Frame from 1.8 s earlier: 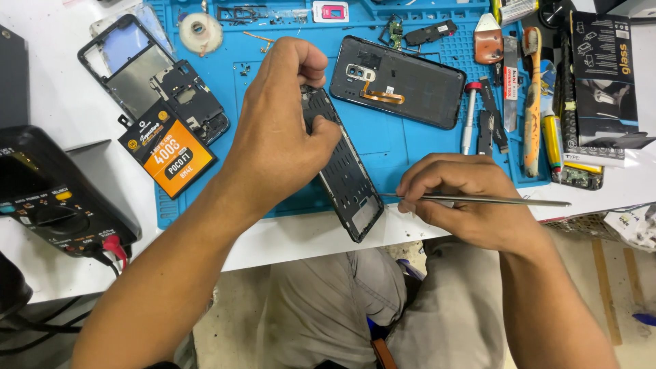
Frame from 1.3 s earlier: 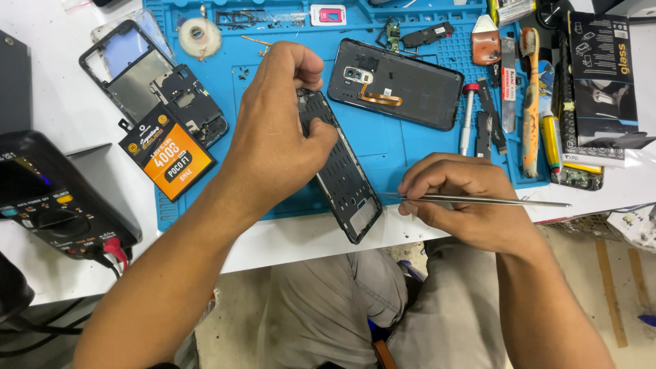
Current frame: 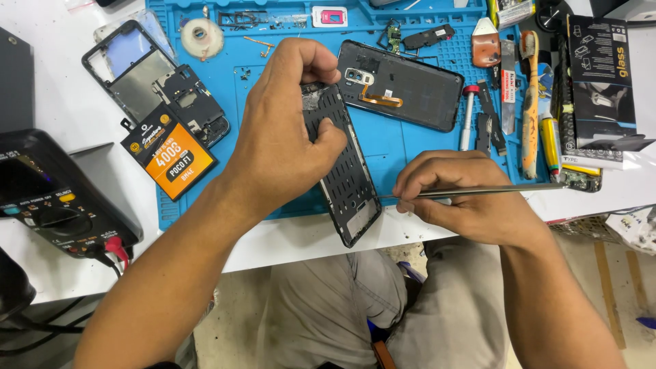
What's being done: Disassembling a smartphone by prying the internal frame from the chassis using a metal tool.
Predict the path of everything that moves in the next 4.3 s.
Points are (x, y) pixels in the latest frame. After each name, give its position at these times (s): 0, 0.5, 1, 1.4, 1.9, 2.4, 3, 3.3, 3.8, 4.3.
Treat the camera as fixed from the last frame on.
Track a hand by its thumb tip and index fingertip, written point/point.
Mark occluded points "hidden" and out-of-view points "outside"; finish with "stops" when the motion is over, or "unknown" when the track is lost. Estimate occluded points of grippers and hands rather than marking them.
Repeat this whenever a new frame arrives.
long metal tweezers: (476, 190) (473, 189) (424, 215) (408, 226) (467, 200) (624, 277) (618, 273) (615, 271) (611, 269) (521, 274)
right hand: (403, 202)/(405, 206) (412, 201)/(418, 202) (403, 228)/(409, 250) (393, 237)/(381, 223) (429, 223)/(402, 201) (618, 246)/(607, 255) (544, 214)/(549, 226) (542, 219)/(549, 231) (638, 249)/(600, 262) (451, 255)/(466, 243)

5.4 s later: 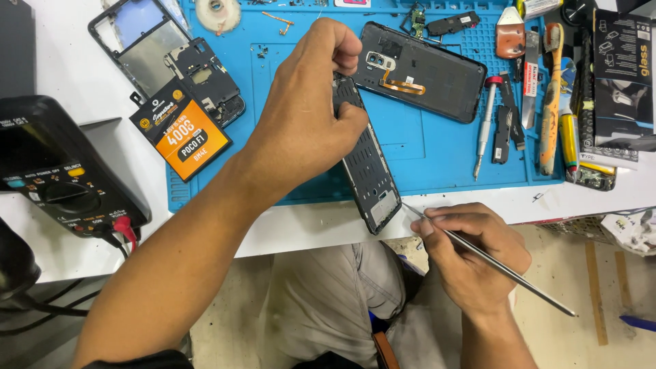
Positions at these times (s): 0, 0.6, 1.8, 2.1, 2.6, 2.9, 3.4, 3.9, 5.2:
black smartphone chassis frame: (362, 157) (363, 156) (365, 156) (365, 157) (365, 156) (365, 158) (363, 159) (363, 160) (368, 170)
long metal tweezers: (488, 258) (463, 276) (474, 263) (475, 262) (474, 263) (476, 257) (460, 223) (466, 223) (452, 246)
left hand: (342, 110)/(357, 61) (339, 110)/(352, 61) (342, 111)/(351, 55) (342, 111)/(352, 56) (342, 110)/(352, 56) (341, 111)/(352, 56) (334, 114)/(347, 66) (335, 115)/(347, 70) (340, 114)/(357, 87)
right hand: (420, 219)/(435, 224) (415, 225)/(420, 227) (417, 217)/(436, 226) (419, 216)/(434, 225) (418, 215)/(434, 224) (420, 209)/(430, 217) (404, 181)/(408, 180) (408, 183)/(412, 184) (405, 193)/(412, 193)

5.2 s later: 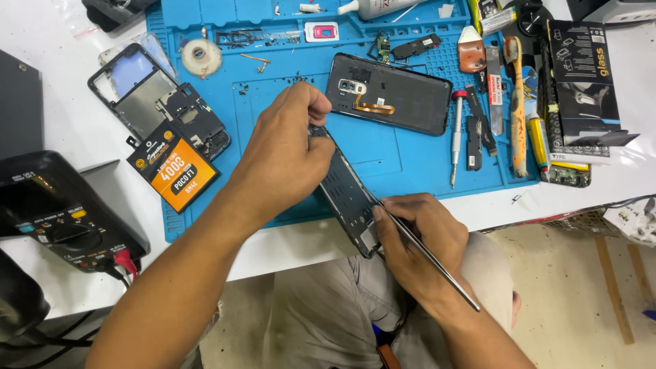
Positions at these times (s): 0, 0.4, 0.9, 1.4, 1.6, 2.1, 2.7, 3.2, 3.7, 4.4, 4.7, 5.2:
black smartphone chassis frame: (343, 190) (350, 209) (350, 215) (350, 216) (349, 216) (350, 222) stops
long metal tweezers: (427, 254) (429, 260) (446, 247) (422, 253) (425, 257) (429, 285) (425, 277) (418, 255) (440, 273) (435, 263) (433, 264) (426, 250)
left hand: (313, 141)/(326, 115) (325, 149)/(337, 132) (325, 164)/(339, 135) (326, 164)/(328, 139) (331, 163)/(320, 146) (323, 168)/(308, 173) (320, 170)/(300, 180) stops
right hand: (380, 207)/(387, 207) (381, 220)/(390, 212) (391, 217)/(404, 215) (378, 219)/(386, 219) (385, 224)/(390, 223) (394, 249)/(402, 250) (389, 237)/(398, 244) (383, 225)/(389, 225) (401, 236)/(402, 236) (392, 228)/(397, 232) (391, 229)/(394, 231) (385, 219)/(387, 218)

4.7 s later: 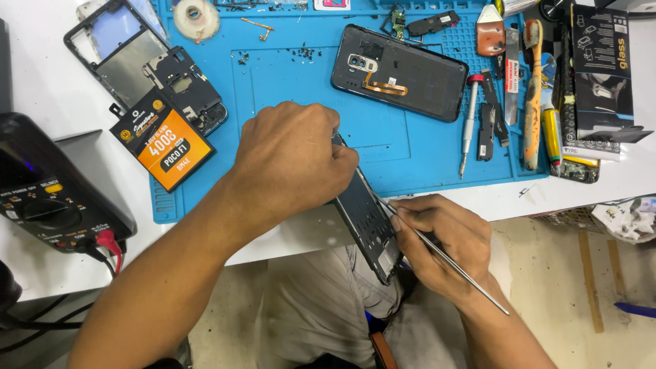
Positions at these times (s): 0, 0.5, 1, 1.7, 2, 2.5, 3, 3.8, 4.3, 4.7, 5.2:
long metal tweezers: (443, 256) (437, 242) (437, 259) (469, 279) (469, 278) (446, 278) (455, 271) (441, 277) (449, 278) stops
right hand: (400, 218)/(402, 221) (394, 207)/(396, 206) (395, 216)/(399, 220) (416, 240)/(421, 241) (416, 240)/(418, 241) (406, 239)/(411, 244) (416, 237)/(422, 240) (403, 239)/(406, 245) (413, 245)/(415, 242) stops

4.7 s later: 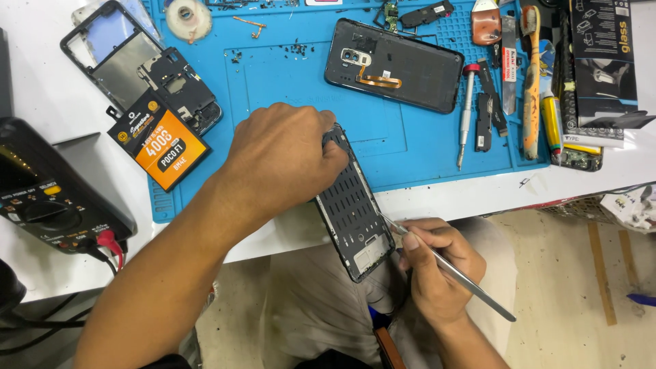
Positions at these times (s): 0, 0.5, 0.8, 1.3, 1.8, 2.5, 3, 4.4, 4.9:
long metal tweezers: (449, 268) (448, 270) (444, 270) (431, 266) (445, 273) (434, 265) (438, 272) (429, 278) (425, 273)
right hand: (412, 237)/(411, 239) (410, 237)/(411, 236) (407, 236)/(408, 237) (398, 231)/(399, 231) (411, 240)/(411, 242) (402, 232)/(403, 232) (405, 238)/(405, 242) (397, 236)/(400, 241) (390, 230)/(394, 234)

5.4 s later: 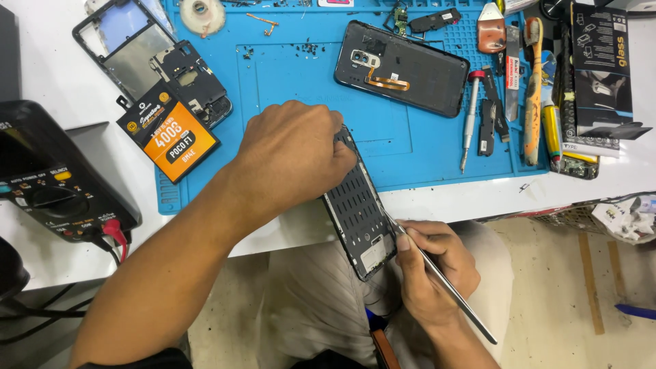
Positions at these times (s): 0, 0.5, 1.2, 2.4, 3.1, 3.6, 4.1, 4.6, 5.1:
long metal tweezers: (439, 275) (439, 265) (426, 262) (433, 262) (424, 260) (459, 261) (516, 278) (517, 287) (465, 258)
right hand: (406, 236)/(410, 239) (404, 232)/(405, 233) (392, 224)/(396, 215) (401, 230)/(402, 228) (391, 227)/(395, 221) (427, 228)/(428, 226) (495, 265)/(472, 237) (517, 268)/(463, 240) (419, 230)/(429, 229)

